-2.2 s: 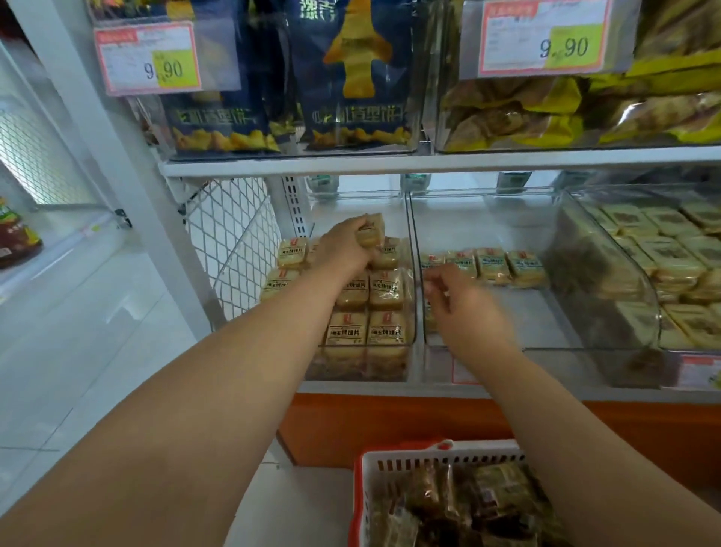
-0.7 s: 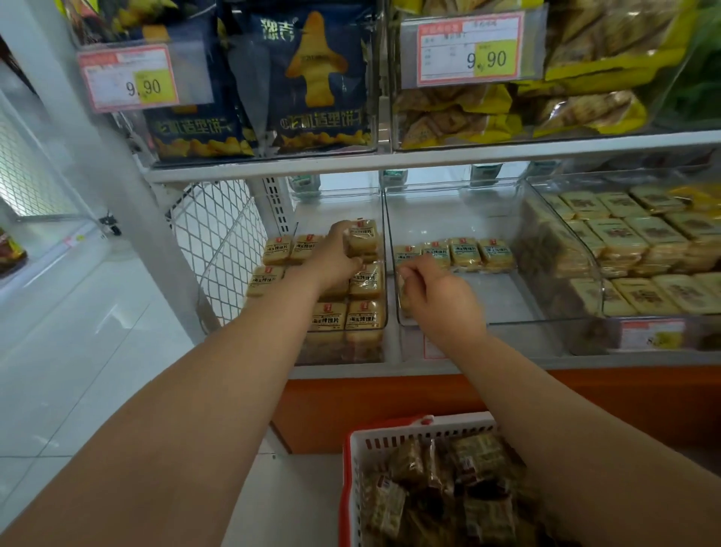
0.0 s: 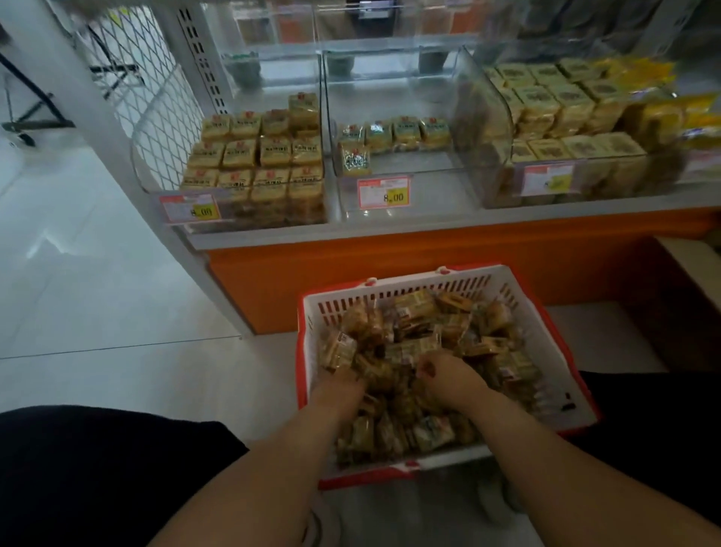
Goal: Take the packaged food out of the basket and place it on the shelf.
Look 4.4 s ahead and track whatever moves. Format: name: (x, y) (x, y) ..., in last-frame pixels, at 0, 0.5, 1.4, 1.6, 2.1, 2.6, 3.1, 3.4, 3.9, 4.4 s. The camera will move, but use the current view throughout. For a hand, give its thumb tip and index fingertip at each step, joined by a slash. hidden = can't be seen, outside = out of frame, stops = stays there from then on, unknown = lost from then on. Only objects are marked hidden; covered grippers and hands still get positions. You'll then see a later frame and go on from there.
tan cracker packet with red logo: hidden (402, 356) (341, 237) (339, 220) (316, 159) (282, 125) (252, 86) (266, 102) (273, 103) (265, 106)
left hand: (364, 399)/(360, 382) (384, 350)/(402, 342) (343, 232)/(345, 203) (330, 222)/(338, 196) (307, 193)/(307, 120) (291, 146)/(287, 101) (267, 91)/(245, 80) (276, 110)/(265, 101) (290, 115)/(272, 92) (296, 163)/(300, 143)
right hand: (419, 368)/(418, 371) (405, 338)/(394, 351) (344, 274)/(362, 227) (381, 227)/(385, 207) (341, 149)/(337, 139) (305, 82)/(307, 82) (335, 115)/(338, 125) (334, 115)/(337, 127) (335, 115)/(340, 125) (392, 169)/(382, 178)

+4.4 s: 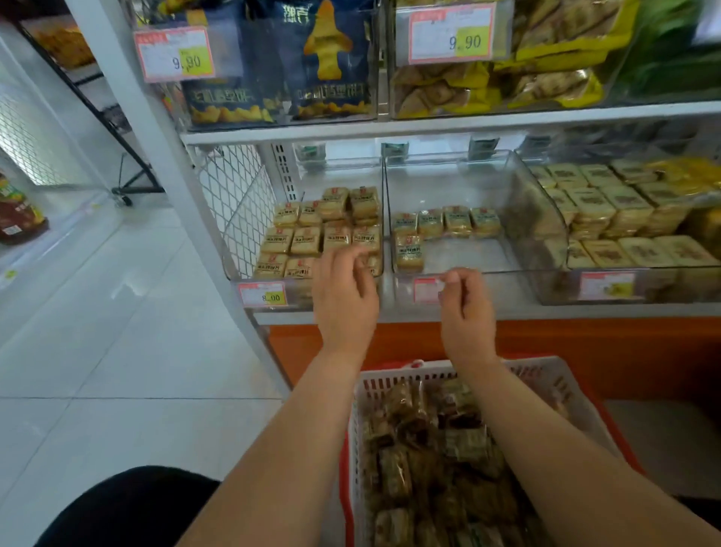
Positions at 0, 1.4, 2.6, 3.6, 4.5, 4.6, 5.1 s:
tan cracker packet with red logo: hidden (457, 424) (359, 248) (304, 200) (311, 202) stops
left hand: (361, 266)/(365, 250) (463, 447)/(453, 398) (373, 287)/(321, 219) (302, 212)/(297, 185) (309, 211)/(308, 190) (310, 211)/(307, 193) (311, 212)/(300, 197)
right hand: (447, 275)/(438, 282) (477, 402)/(470, 406) (361, 273)/(383, 255) (331, 211)/(329, 187) (332, 213)/(342, 200) (329, 212)/(340, 199) (329, 221)/(338, 186)

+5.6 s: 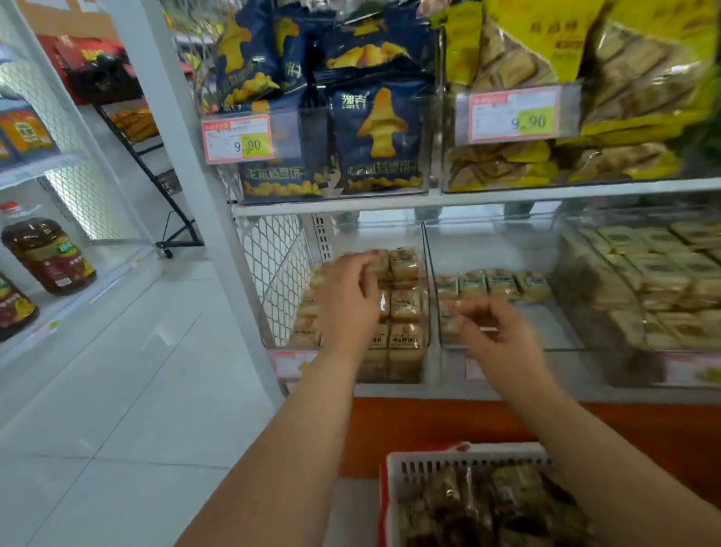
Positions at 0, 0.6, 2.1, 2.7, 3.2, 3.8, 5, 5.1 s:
tan cracker packet with red logo: hidden hidden outside (500, 454) (424, 334) (316, 240) (312, 261) (313, 261)
left hand: (369, 272)/(375, 256) outside outside/(497, 499) (487, 451)/(489, 424) (388, 307)/(386, 299) (319, 328)/(326, 312) (319, 328)/(333, 329) (319, 328)/(331, 331)
right hand: (454, 318)/(454, 311) outside (526, 546)/(507, 545) (502, 500)/(531, 461) (426, 365)/(434, 327) (313, 258)/(321, 233) (330, 277)/(323, 263) (324, 274)/(323, 265)

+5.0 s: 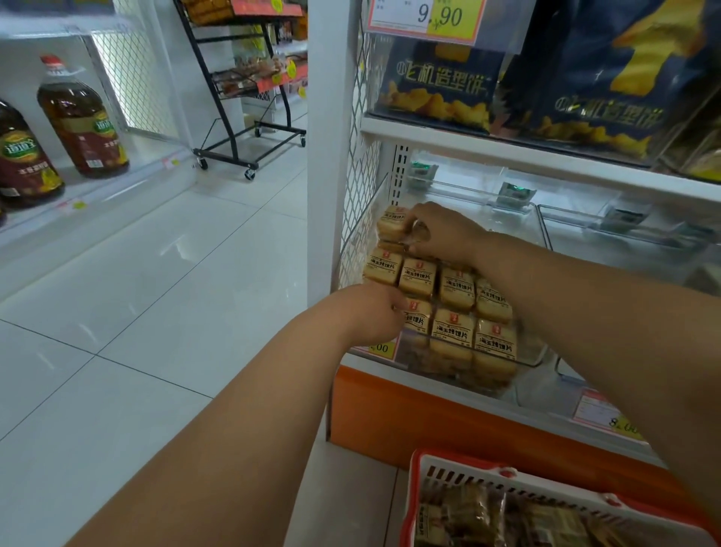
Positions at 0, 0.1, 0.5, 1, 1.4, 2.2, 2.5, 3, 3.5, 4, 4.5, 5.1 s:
cracker packet with green label: hidden hidden hidden hidden hidden hidden hidden hidden outside outside (678, 320) (574, 337)
left hand: (399, 308)/(409, 311) (400, 308)/(407, 313) (399, 308)/(409, 306) (400, 305)/(406, 305) (402, 306)/(403, 318) outside outside outside outside outside/(709, 545) (658, 331)/(625, 338) (587, 334)/(562, 306)
right hand: (409, 248)/(404, 228) (403, 242)/(402, 231) (402, 239)/(395, 226) (408, 234)/(400, 218) (412, 244)/(420, 216) outside outside outside outside outside (672, 357)/(691, 301) (558, 367)/(549, 309)

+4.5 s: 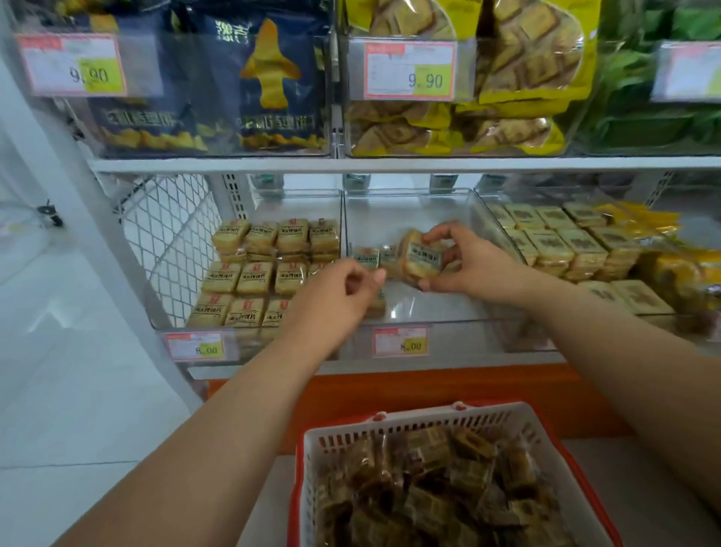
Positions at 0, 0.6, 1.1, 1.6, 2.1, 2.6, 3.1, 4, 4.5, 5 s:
cracker packet with green label: (420, 258) (395, 291) (389, 291) (399, 290) stops
cracker packet with green label: hidden hidden hidden hidden hidden hidden (455, 505) (440, 260) (424, 289) (430, 287)
left hand: (386, 272)/(376, 284) (365, 288)/(345, 272) (368, 289)/(345, 269) (373, 287)/(369, 274) (412, 538)/(411, 523) (402, 544)/(401, 509) (449, 506)/(440, 499) (407, 280)/(410, 255) (424, 314)/(415, 273) (419, 306)/(414, 273)
right hand: (422, 287)/(427, 241) (384, 319)/(377, 274) (374, 303)/(370, 272) (417, 283)/(414, 272) outside outside (457, 503)/(440, 452) (434, 282)/(450, 246) (424, 300)/(423, 284) (436, 290)/(436, 265)

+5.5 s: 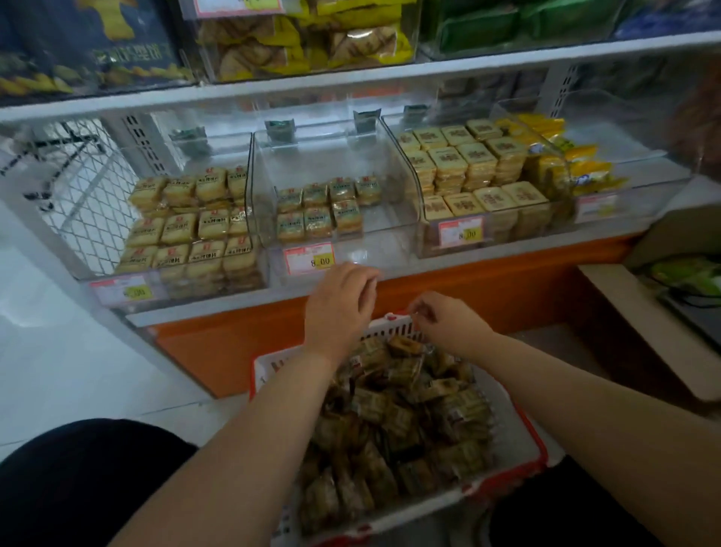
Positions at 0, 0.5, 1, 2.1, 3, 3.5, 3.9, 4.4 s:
tan cracker packet with red logo: hidden hidden (400, 328) (208, 205) (234, 206) (238, 207) (233, 208) (231, 214)
left hand: (372, 278)/(376, 273) (397, 378)/(401, 367) (399, 359)/(394, 326) (197, 204)/(202, 215) (221, 227)/(229, 202) (232, 218)/(232, 204) (235, 216)/(238, 212) (352, 332)/(357, 324)
right hand: (414, 314)/(408, 311) (425, 389)/(422, 374) (407, 314)/(403, 315) (194, 244)/(191, 175) (231, 208)/(239, 192) (249, 159)/(238, 159) (295, 211)/(288, 206) (418, 358)/(418, 358)

